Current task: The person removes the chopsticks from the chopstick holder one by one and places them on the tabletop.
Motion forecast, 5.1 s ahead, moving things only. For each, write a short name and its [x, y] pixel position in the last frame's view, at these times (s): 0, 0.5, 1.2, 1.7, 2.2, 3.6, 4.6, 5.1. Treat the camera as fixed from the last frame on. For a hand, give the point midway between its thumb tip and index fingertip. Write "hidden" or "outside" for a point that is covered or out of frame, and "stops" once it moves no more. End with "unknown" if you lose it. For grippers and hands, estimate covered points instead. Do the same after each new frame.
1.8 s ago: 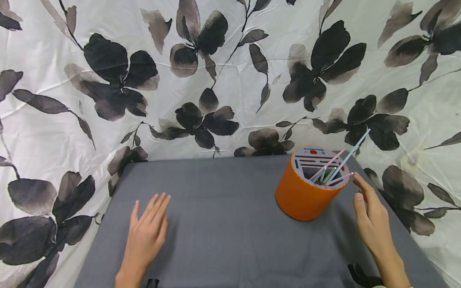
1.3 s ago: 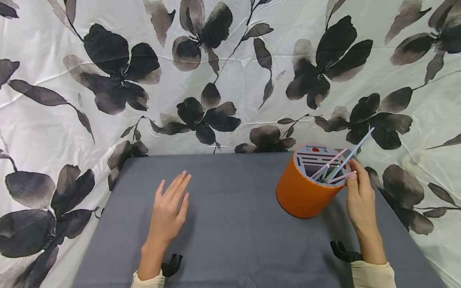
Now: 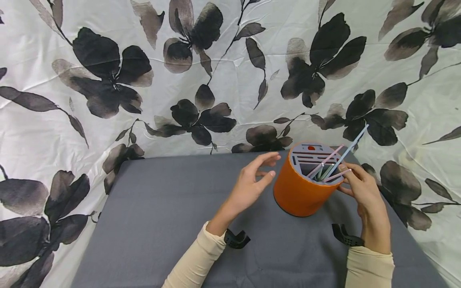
light blue chopstick: [315, 171] [315, 171] [315, 171] [319, 171] [318, 174] [289, 155] [232, 172] [248, 201]
left hand: [283, 163] [309, 159] [326, 171] [329, 172] [325, 173] [290, 143] [230, 150] [249, 176]

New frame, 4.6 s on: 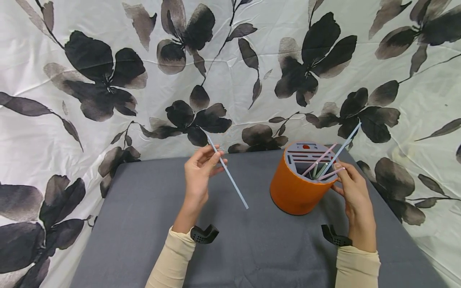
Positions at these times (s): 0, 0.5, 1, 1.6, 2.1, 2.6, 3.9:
light blue chopstick: [228, 172] [244, 201] [255, 213] [259, 216] stops
left hand: [225, 150] [245, 175] [258, 187] [262, 190] [262, 189] [263, 187] [276, 174]

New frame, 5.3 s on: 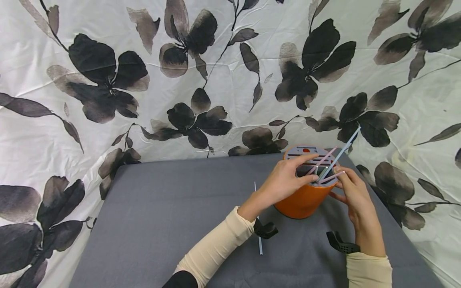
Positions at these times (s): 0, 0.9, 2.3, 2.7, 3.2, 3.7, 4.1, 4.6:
pale green chopstick: hidden [317, 174] [302, 159] [277, 144] [241, 155] [229, 179] [229, 204] [231, 224]
left hand: [325, 166] [328, 176] [306, 147] [278, 131] [239, 133] [228, 154] [229, 177] [233, 195]

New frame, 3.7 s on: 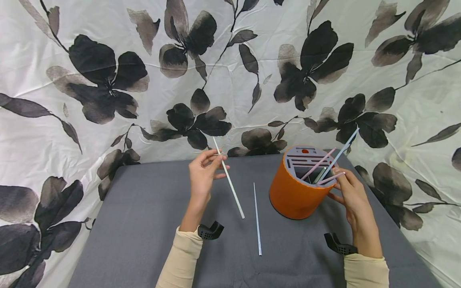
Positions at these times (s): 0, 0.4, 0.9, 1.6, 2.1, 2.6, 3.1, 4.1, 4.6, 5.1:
pale green chopstick: [229, 178] [229, 204] [231, 224] [231, 225] stops
left hand: [227, 154] [229, 177] [232, 195] [235, 198] [235, 197] [234, 198] [252, 184] [295, 166] [311, 166] [326, 174]

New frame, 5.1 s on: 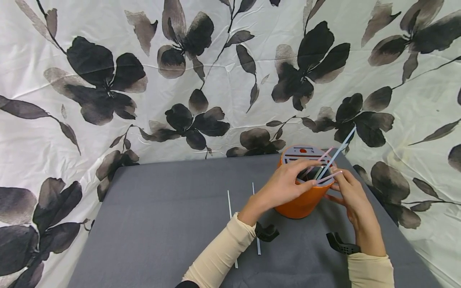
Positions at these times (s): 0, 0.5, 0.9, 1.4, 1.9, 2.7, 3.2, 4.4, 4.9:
pale green chopstick: [318, 174] [318, 175] [317, 176] [316, 173] [310, 163] [278, 152] [253, 157] [215, 205] [217, 214]
left hand: [325, 173] [329, 179] [323, 181] [324, 176] [319, 163] [283, 144] [259, 143] [218, 183] [220, 193]

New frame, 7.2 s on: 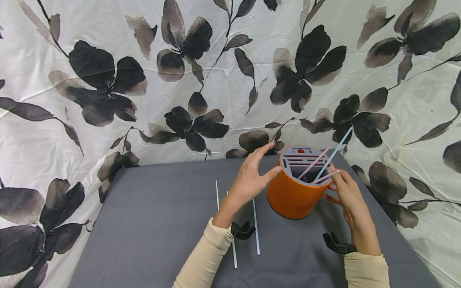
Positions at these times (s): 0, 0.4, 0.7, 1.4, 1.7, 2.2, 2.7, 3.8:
pink chopstick: [326, 177] [326, 177] [326, 177] [326, 177] [320, 169] [317, 169] [314, 168] [296, 149]
left hand: [284, 155] [302, 157] [318, 160] [336, 166] [332, 166] [329, 168] [327, 166] [303, 135]

